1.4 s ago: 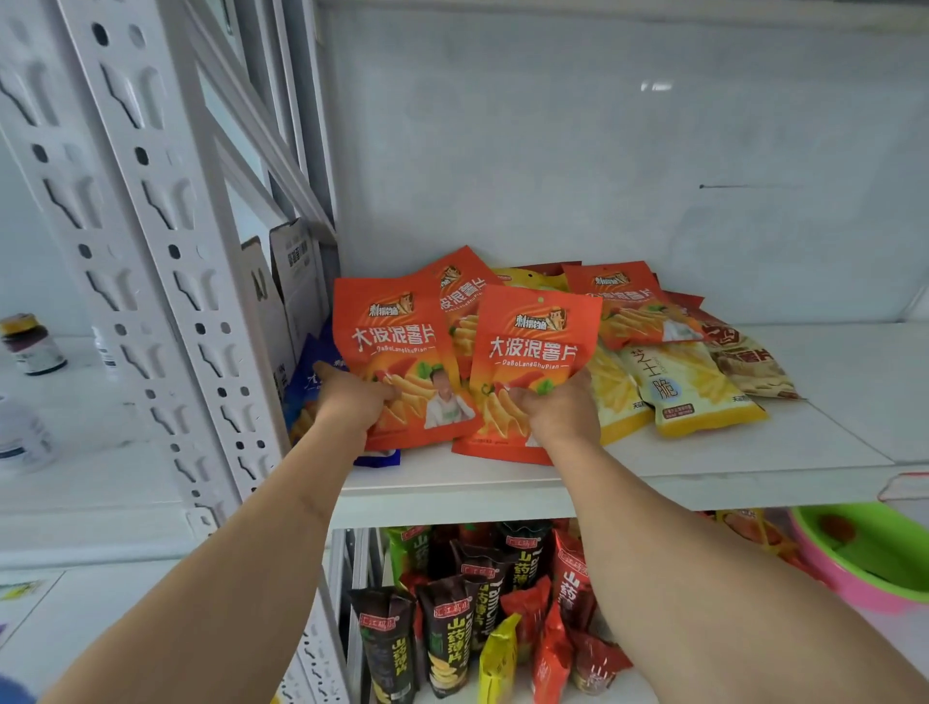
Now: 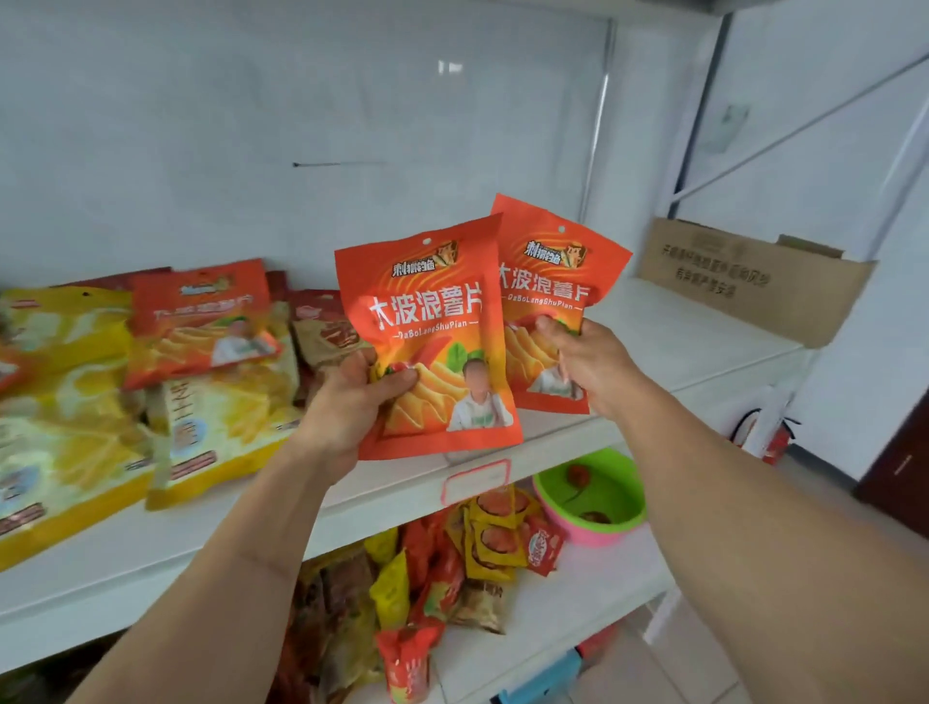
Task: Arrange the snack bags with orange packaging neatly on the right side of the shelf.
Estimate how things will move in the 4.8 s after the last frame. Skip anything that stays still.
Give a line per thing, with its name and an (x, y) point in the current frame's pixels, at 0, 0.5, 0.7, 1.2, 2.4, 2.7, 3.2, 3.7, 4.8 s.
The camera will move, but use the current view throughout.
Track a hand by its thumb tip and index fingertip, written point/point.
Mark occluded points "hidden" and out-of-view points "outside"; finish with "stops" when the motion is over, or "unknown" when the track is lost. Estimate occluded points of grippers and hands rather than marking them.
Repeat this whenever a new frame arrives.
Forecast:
orange chip bag: (431, 344) (556, 280) (585, 272) (607, 263) (608, 264) (613, 266) (626, 282) stops
orange chip bag: (552, 305) (634, 266) (647, 258) (636, 244) (608, 232) stops
left hand: (416, 377)/(414, 360) (548, 295)/(535, 289) (576, 285)/(565, 279) (603, 278)/(591, 273) (605, 274)/(592, 284) (607, 271)/(586, 282) (593, 298)/(572, 296) (497, 351)/(474, 355) (127, 320)/(74, 323)
right hand: (538, 313)/(536, 325) (631, 267)/(628, 275) (644, 260)/(639, 267) (647, 239)/(646, 255) (616, 250)/(614, 267) (625, 247)/(622, 268) (602, 289)/(593, 286) (519, 336)/(504, 335) (204, 300)/(265, 285)

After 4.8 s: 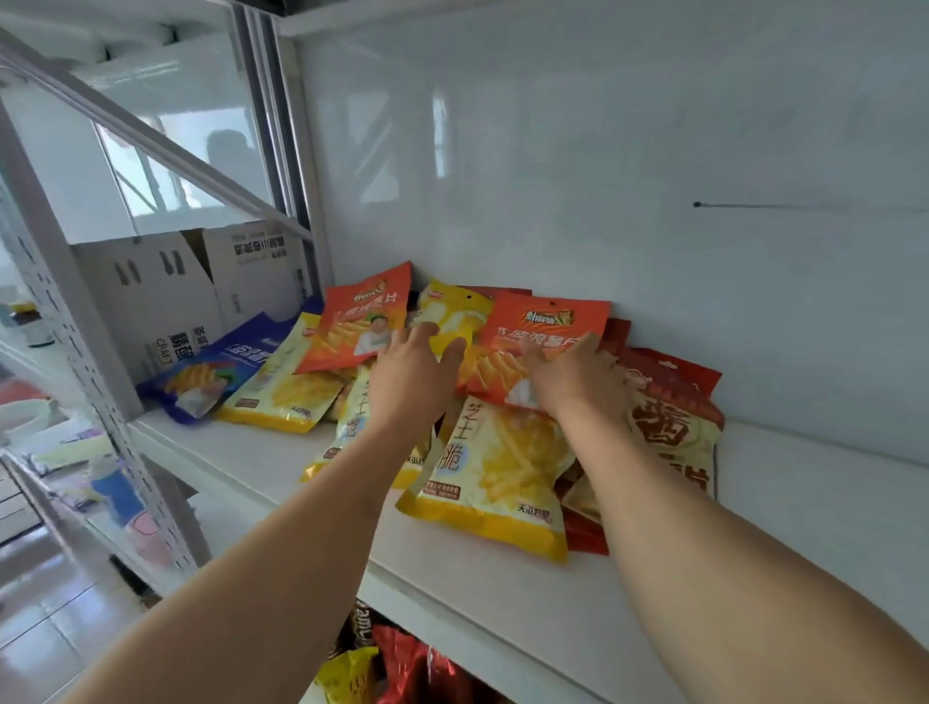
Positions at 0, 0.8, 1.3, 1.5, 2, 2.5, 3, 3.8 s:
orange chip bag: (357, 318) (360, 336) (364, 343) (364, 354) (387, 353) (588, 473) outside outside
orange chip bag: (531, 348) (478, 341) (461, 352) (465, 352) (514, 333) (793, 445) outside outside
left hand: (459, 336)/(434, 325) (356, 341)/(347, 329) (361, 339)/(314, 324) (351, 346)/(332, 349) (366, 335)/(375, 332) (556, 458)/(572, 450) outside outside
right hand: (528, 335)/(597, 334) (459, 343)/(507, 327) (441, 358)/(465, 351) (451, 360)/(468, 356) (499, 341)/(496, 355) (769, 455)/(770, 480) outside outside

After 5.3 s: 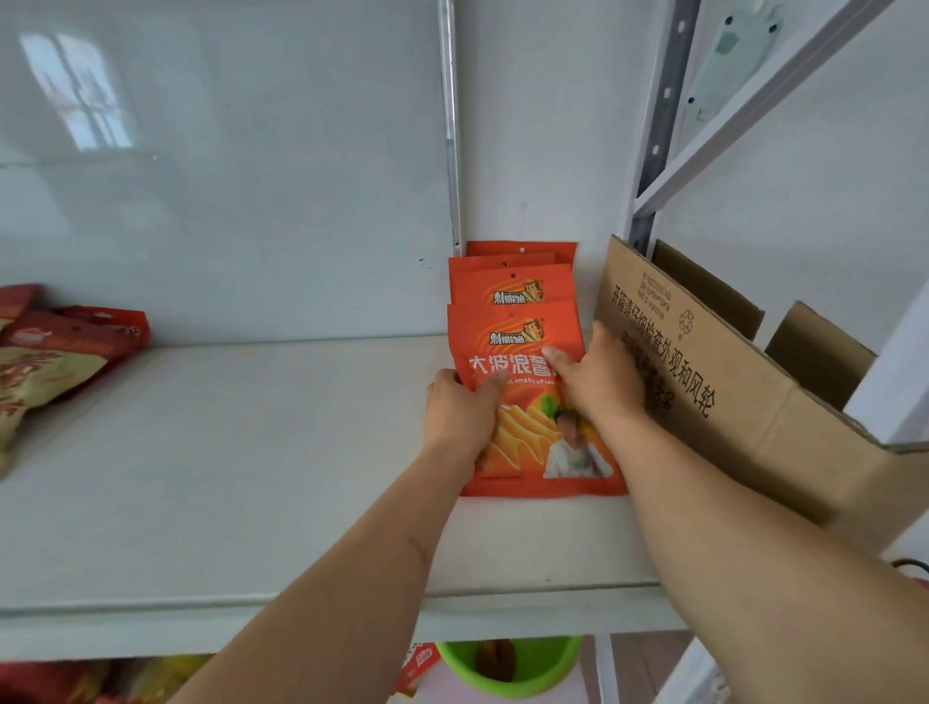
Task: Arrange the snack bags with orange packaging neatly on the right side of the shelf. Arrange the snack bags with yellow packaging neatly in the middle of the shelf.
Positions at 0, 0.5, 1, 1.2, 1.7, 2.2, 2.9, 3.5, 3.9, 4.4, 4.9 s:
yellow snack bag: outside outside outside outside outside outside outside outside outside (198, 385) (297, 382)
yellow snack bag: outside outside outside outside outside outside outside outside (166, 396) (325, 367) (382, 321)
left hand: (504, 364)/(472, 377) (275, 408)/(270, 395) outside outside outside outside outside outside outside (179, 378)/(196, 369) (286, 367)/(287, 367)
right hand: (544, 345)/(578, 339) (363, 386)/(376, 373) (24, 449)/(66, 442) outside outside outside outside outside (97, 399)/(196, 403) (293, 358)/(330, 367) (395, 301)/(409, 332)

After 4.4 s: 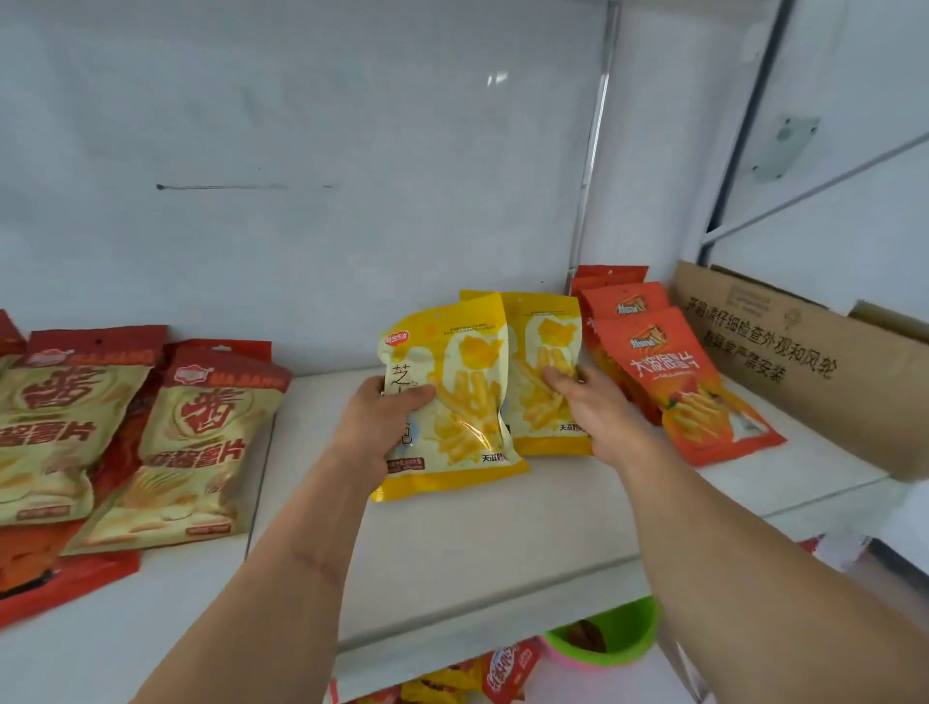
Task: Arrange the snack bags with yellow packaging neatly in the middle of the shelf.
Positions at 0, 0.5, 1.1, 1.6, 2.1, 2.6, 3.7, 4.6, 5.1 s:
yellow snack bag: (447, 398) (494, 394) (530, 387) (532, 384) (527, 374) stops
yellow snack bag: (537, 373) (526, 336) (513, 306) stops
left hand: (439, 392)/(426, 385) (495, 378)/(483, 379) (532, 366)/(503, 371) (533, 365)/(496, 370) (419, 392)/(394, 381) (39, 497)/(33, 487) outside outside outside
right hand: (535, 365)/(541, 373) (567, 315)/(553, 343) (546, 334)/(545, 347) (546, 325)/(565, 333) (456, 358)/(455, 350) (168, 455)/(186, 466) outside outside outside

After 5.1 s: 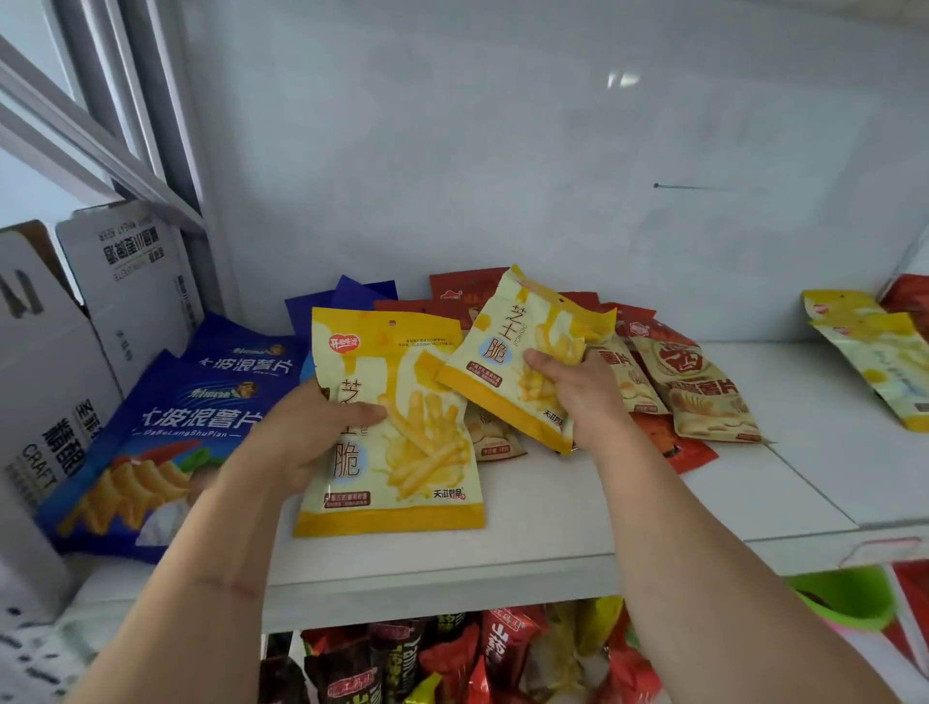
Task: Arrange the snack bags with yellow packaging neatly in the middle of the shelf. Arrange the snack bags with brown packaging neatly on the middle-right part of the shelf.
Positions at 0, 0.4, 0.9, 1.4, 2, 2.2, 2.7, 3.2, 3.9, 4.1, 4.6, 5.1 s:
yellow snack bag: (392, 424) (456, 445) (642, 498) (825, 499) (878, 454) (879, 451) outside outside (926, 401) outside outside outside
yellow snack bag: (525, 357) (613, 352) (822, 406) outside outside outside (910, 374) (901, 322) stops
left hand: (387, 419)/(382, 395) (447, 425)/(451, 405) (667, 478)/(662, 466) (875, 482)/(861, 468) (921, 432)/(896, 427) (928, 432)/(898, 427) outside outside outside/(907, 381) outside/(886, 368) outside/(879, 379) (814, 399)/(780, 390)
right hand: (519, 351)/(543, 347) (607, 356)/(620, 345) (861, 406)/(856, 405) outside outside outside outside outside outside outside outside (825, 397)/(797, 385)

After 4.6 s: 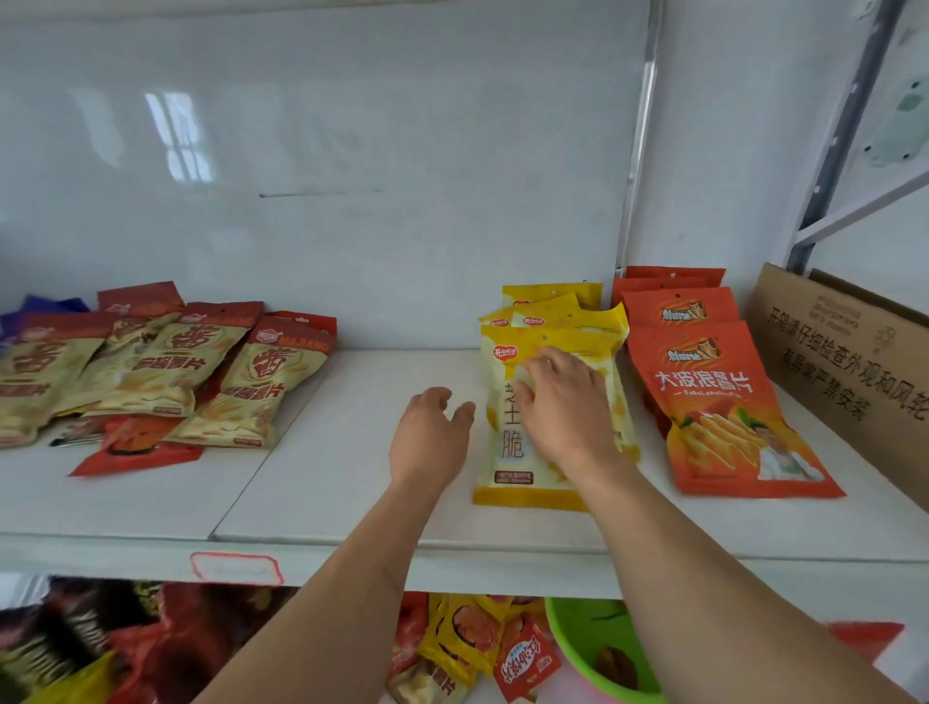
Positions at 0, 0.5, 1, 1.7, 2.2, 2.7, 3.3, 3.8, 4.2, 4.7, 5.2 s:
brown and beige chip bag: (181, 357) (181, 357) (181, 356) (193, 368) (187, 350) (288, 360) (386, 372) (414, 375) (412, 370) (386, 367) (386, 367)
brown and beige chip bag: (261, 383) (261, 383) (260, 389) (265, 392) (324, 361) (414, 354) (449, 324) (431, 292) stops
left hand: (466, 398)/(444, 386) (273, 403)/(276, 394) (160, 369)/(135, 358) (169, 379)/(147, 365) (177, 352)/(179, 350) (283, 355)/(290, 348) (382, 365)/(387, 364) (410, 367)/(398, 365) (411, 365)/(397, 360) (341, 354)/(335, 347) (214, 341)/(221, 340)
right hand: (518, 382)/(527, 364) (329, 403)/(339, 391) (251, 367)/(296, 378) (259, 381)/(269, 390) (314, 362)/(327, 371) (407, 348)/(419, 357) (456, 315)/(458, 349) (438, 325)/(447, 356) (437, 325)/(460, 349) (389, 327)/(411, 317) (241, 337)/(263, 335)

